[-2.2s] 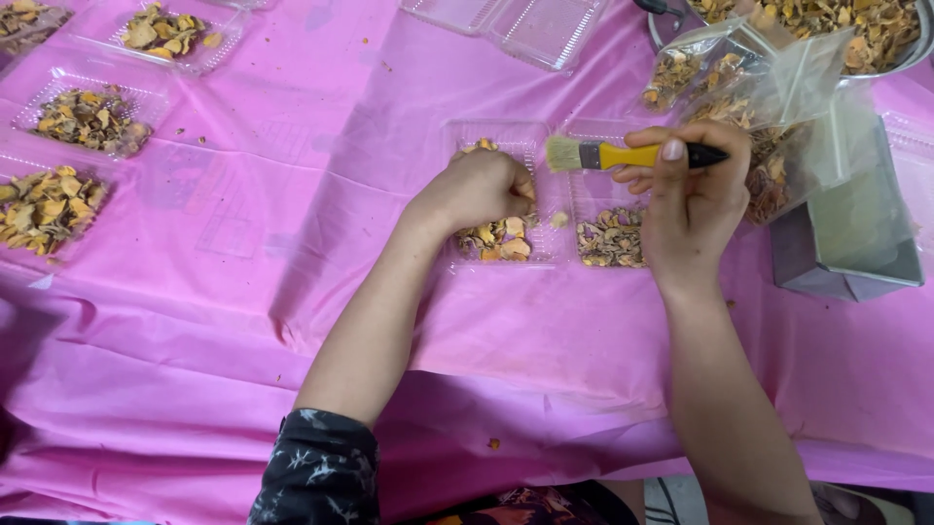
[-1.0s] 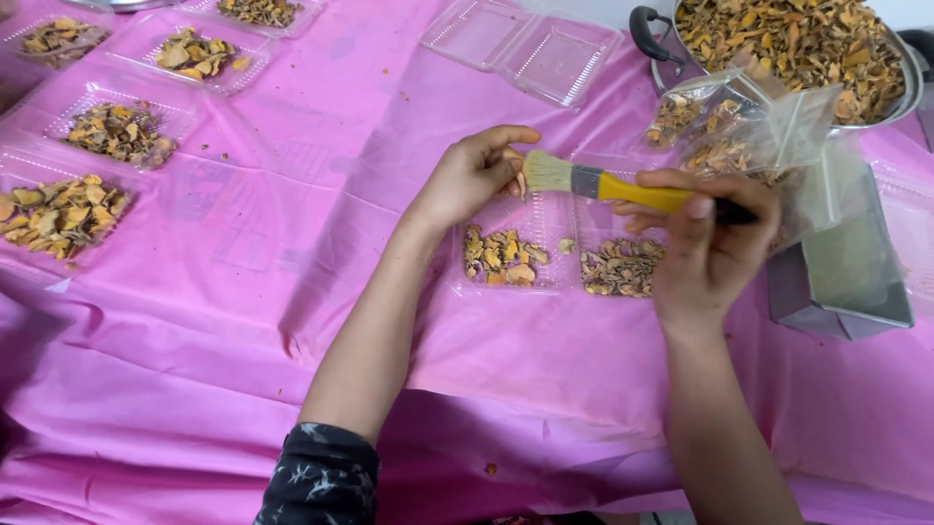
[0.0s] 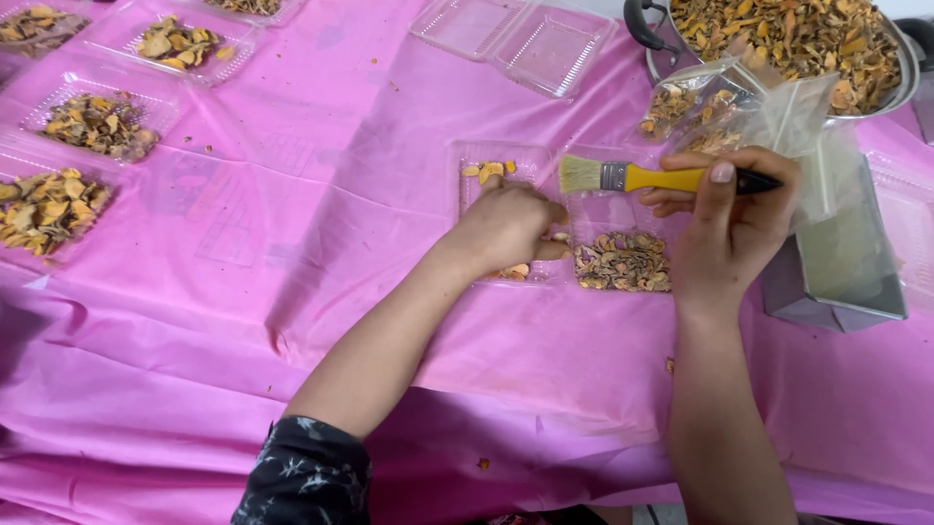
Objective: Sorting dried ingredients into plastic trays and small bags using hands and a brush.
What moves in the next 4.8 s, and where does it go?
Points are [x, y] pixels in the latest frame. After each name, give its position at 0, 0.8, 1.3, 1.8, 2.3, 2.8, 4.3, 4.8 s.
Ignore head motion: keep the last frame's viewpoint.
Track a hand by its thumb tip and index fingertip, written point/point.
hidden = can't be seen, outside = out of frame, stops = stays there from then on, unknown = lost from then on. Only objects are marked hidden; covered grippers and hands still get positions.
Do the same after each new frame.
yellow-handled brush: [660, 178] [636, 183] [642, 184] [630, 217] [603, 214] [624, 204] [636, 202] [636, 204]
small pale dried piece: [560, 238] [527, 195] hidden hidden hidden hidden hidden hidden
dried orange slice: hidden hidden hidden [530, 199] [537, 153] hidden hidden hidden
left hand: [564, 259]/[546, 238] [524, 193]/[538, 182] [511, 177]/[508, 186] [525, 212]/[531, 203] [531, 157]/[541, 140] [517, 238]/[511, 226] [492, 226]/[507, 235] [506, 210]/[498, 219]
right hand: [725, 167]/[729, 164] [702, 191]/[710, 178] [687, 181]/[692, 174] [692, 195]/[683, 189] [638, 195]/[637, 196] [677, 192]/[673, 190] [696, 196]/[700, 195] [695, 193]/[698, 193]

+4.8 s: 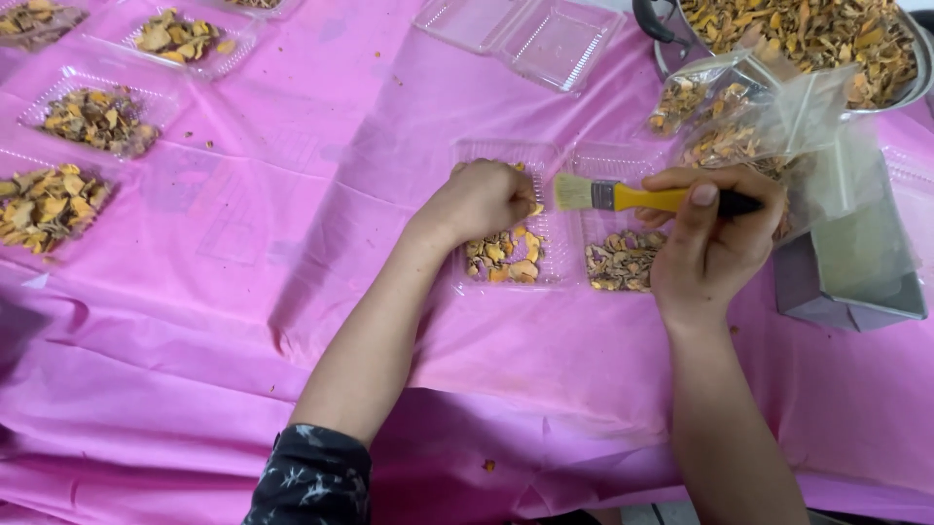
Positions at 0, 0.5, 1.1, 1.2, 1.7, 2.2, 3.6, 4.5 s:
yellow-handled brush: [648, 198] [617, 206] [648, 192] [650, 193] [614, 211] [642, 192] [616, 199] [629, 202]
dried orange slice: [536, 210] [541, 158] hidden hidden hidden hidden hidden hidden
dried orange slice: hidden hidden hidden hidden [540, 165] [509, 142] hidden hidden
left hand: [512, 205]/[504, 214] [538, 169]/[539, 182] [523, 186]/[513, 183] [523, 239]/[499, 217] [529, 171]/[541, 162] [489, 155]/[489, 166] [531, 165]/[540, 168] [496, 227]/[492, 226]
right hand: [711, 187]/[713, 187] [668, 199]/[677, 190] [711, 182]/[713, 182] [712, 182]/[714, 182] [665, 201]/[667, 192] [705, 184]/[711, 184] [654, 199]/[665, 195] [677, 195]/[677, 191]

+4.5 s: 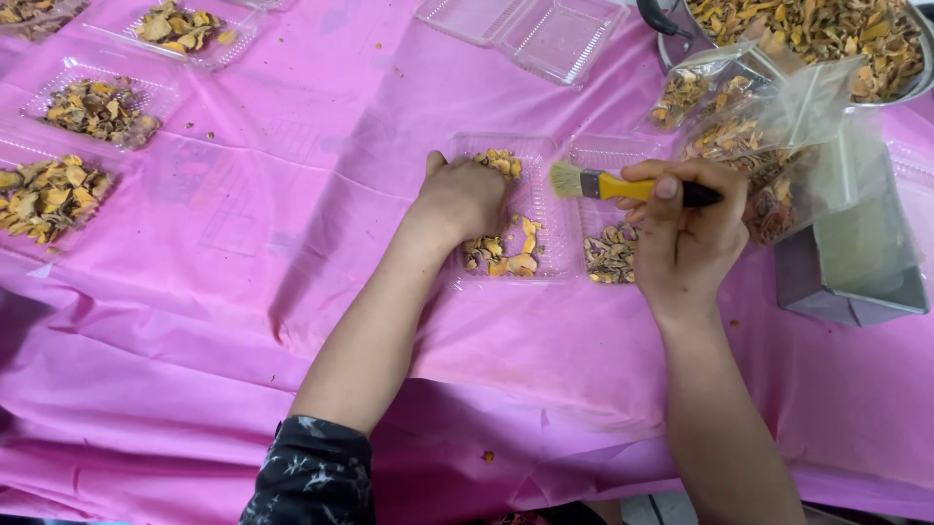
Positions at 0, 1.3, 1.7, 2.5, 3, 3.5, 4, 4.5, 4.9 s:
yellow-handled brush: [629, 188] [635, 185] [640, 184] [645, 185] [644, 187] [627, 188] [628, 193] [639, 190] [648, 177]
dried orange slice: [530, 226] [530, 226] [530, 226] [530, 226] [538, 220] [535, 165] hidden hidden hidden
dried orange slice: hidden hidden hidden hidden hidden hidden hidden [541, 212] [538, 149]
left hand: [497, 216]/[493, 216] [507, 216]/[507, 211] [511, 207]/[519, 211] [519, 182]/[526, 176] [516, 214]/[516, 218] [523, 165]/[546, 165] [497, 186]/[501, 200] [522, 212]/[513, 221] [543, 146]/[544, 159]
right hand: [676, 180]/[677, 177] [687, 183]/[685, 180] [698, 189]/[704, 180] [702, 185]/[710, 181] [699, 185]/[706, 180] [673, 196]/[690, 184] [668, 188]/[678, 179] [689, 188]/[696, 179] [727, 204]/[731, 185]

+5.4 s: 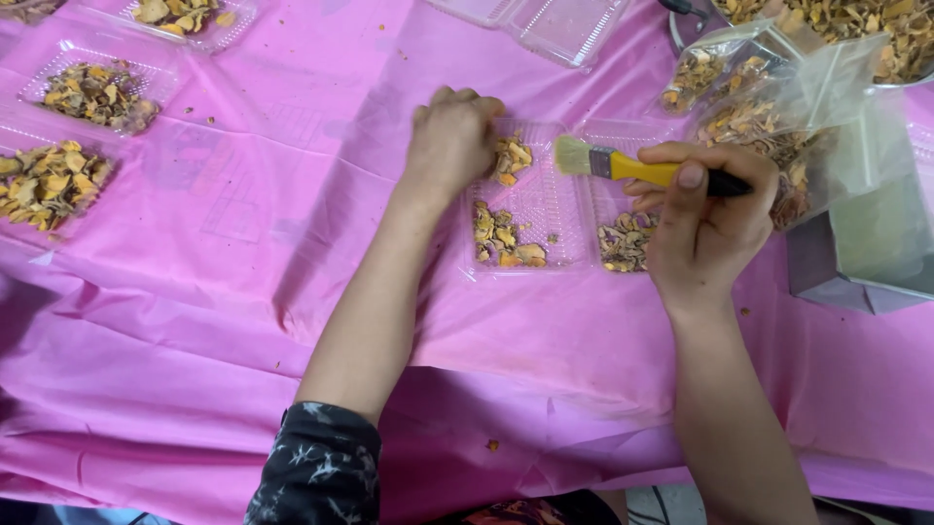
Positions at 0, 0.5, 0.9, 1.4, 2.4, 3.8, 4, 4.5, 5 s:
yellow-handled brush: [644, 171] [637, 175] [593, 185] [639, 181] [650, 185] [652, 182] [638, 186] [645, 181] [623, 263]
dried orange slice: hidden hidden hidden hidden [525, 209] [532, 103] hidden hidden hidden
left hand: [474, 134]/[504, 116] [468, 161]/[477, 162] [512, 146]/[512, 156] [506, 123]/[504, 132] [508, 195]/[502, 202] [519, 120]/[536, 114] [523, 105]/[534, 86] [519, 251]/[514, 231] [528, 202]/[541, 157]
right hand: [694, 171]/[704, 160] [684, 170]/[691, 161] [624, 197]/[609, 175] [690, 183]/[701, 174] [702, 176]/[712, 172] [735, 168]/[731, 160] [688, 175]/[692, 165] [693, 163]/[693, 154] [672, 277]/[676, 267]

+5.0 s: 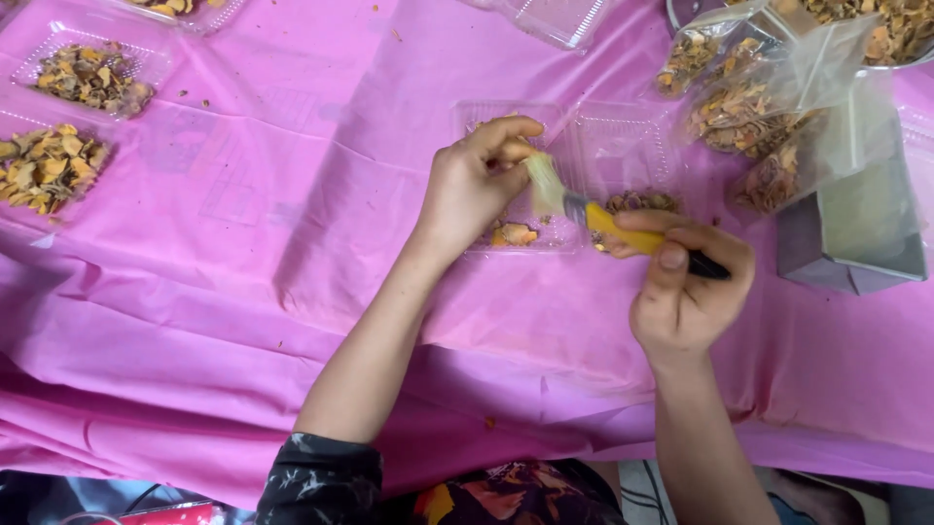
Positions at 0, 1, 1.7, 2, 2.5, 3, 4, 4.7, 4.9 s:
yellow-handled brush: [620, 229] [696, 246] [691, 239] [681, 245] [700, 267] [677, 261] [642, 270] [630, 264] [666, 272]
dried orange slice: hidden hidden hidden hidden [533, 222] [546, 178] hidden hidden hidden
round dried orange slice: hidden hidden hidden hidden hidden [525, 238] [563, 181] [563, 128] [531, 131]
left hand: [527, 176]/[540, 130] [533, 196]/[532, 207] [559, 184]/[559, 177] [490, 134]/[510, 133] [518, 236]/[526, 242] [539, 177]/[507, 189] [556, 181]/[573, 172] [561, 115]/[578, 129] [494, 118]/[488, 133]
right hand: [667, 240]/[671, 232] [757, 278]/[792, 276] [753, 281]/[786, 274] [736, 263]/[766, 259] [758, 287]/[789, 284] [733, 291]/[763, 285] [668, 302]/[690, 298] [674, 293]/[699, 281] [719, 301]/[747, 291]

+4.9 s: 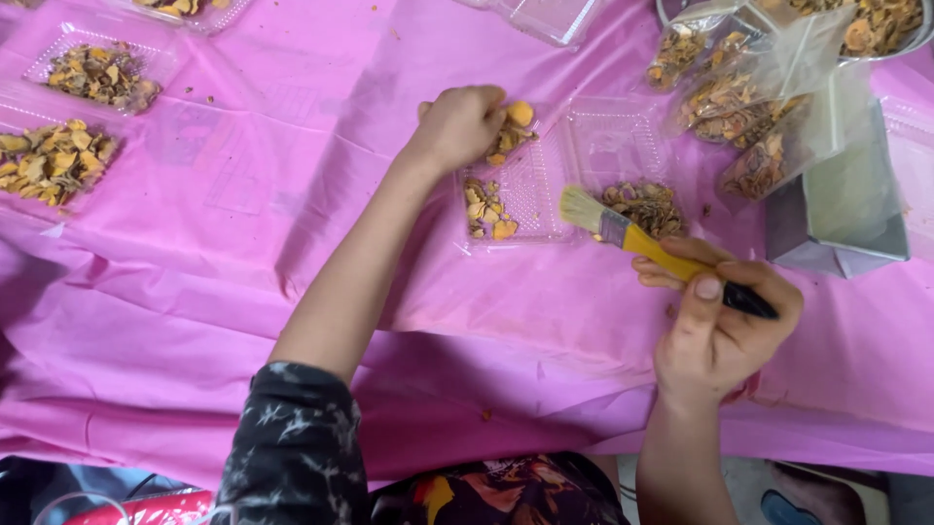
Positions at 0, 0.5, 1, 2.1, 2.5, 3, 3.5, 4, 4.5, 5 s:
yellow-handled brush: [657, 252] [636, 231] [638, 227] [634, 251] [583, 233] [640, 233] [634, 248] [629, 245] [679, 266] [671, 267]
dried orange slice: hidden [513, 168] [530, 135] hidden hidden hidden hidden hidden hidden hidden
left hand: [491, 113]/[485, 127] [522, 168]/[502, 181] [522, 131]/[532, 129] [448, 205]/[459, 208] [503, 162]/[518, 150] [476, 129]/[507, 135] [468, 190]/[482, 193] [515, 192]/[528, 179] [494, 128]/[509, 138] [446, 182]/[455, 187]
right hand: [707, 277]/[734, 268] [686, 279]/[715, 271] [676, 247]/[697, 238] [675, 265]/[698, 257] [615, 262]/[627, 252] [681, 255]/[706, 246] [674, 267]/[692, 255] [680, 274]/[694, 261] [721, 297]/[752, 284] [721, 291]/[747, 284]

